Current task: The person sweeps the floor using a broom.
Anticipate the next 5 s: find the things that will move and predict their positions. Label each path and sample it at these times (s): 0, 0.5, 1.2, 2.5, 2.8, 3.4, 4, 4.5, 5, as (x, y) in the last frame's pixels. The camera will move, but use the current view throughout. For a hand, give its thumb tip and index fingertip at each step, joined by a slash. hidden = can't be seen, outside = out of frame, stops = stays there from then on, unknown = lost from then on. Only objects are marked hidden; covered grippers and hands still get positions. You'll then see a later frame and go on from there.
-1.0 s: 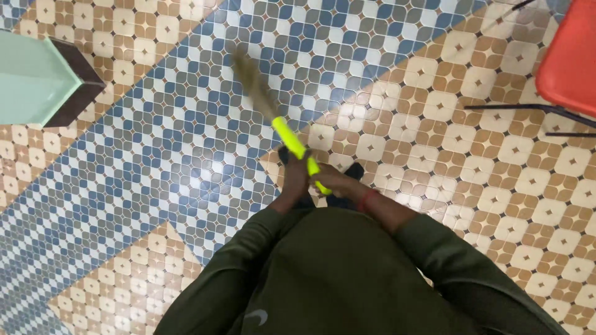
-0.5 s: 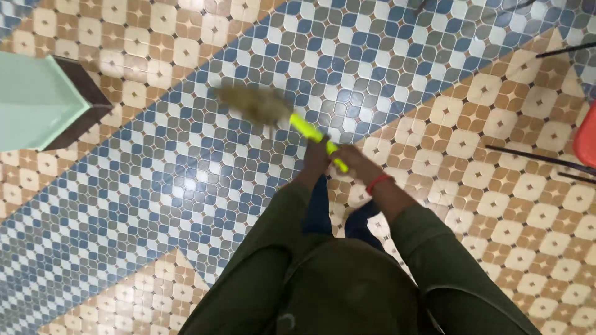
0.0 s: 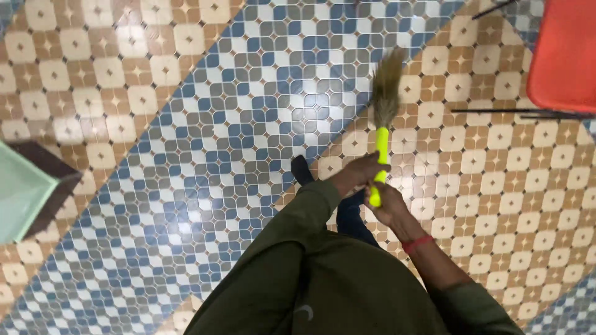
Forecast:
grass broom with neon yellow handle: (383, 128) (320, 156) (465, 232) (320, 264) (321, 286) (382, 303) (364, 261) (442, 250) (368, 197)
left hand: (389, 167)/(378, 153) (346, 204)/(351, 193) (428, 268)/(442, 270) (327, 313)/(338, 301) (328, 333)/(338, 323) outside (362, 316)/(367, 306) (413, 306)/(421, 306) (384, 243)/(394, 236)
right hand: (374, 181)/(370, 181) (348, 212)/(345, 215) (421, 279)/(422, 275) (328, 322)/(326, 320) outside outside (365, 319)/(361, 318) (406, 319)/(406, 312) (381, 249)/(379, 252)

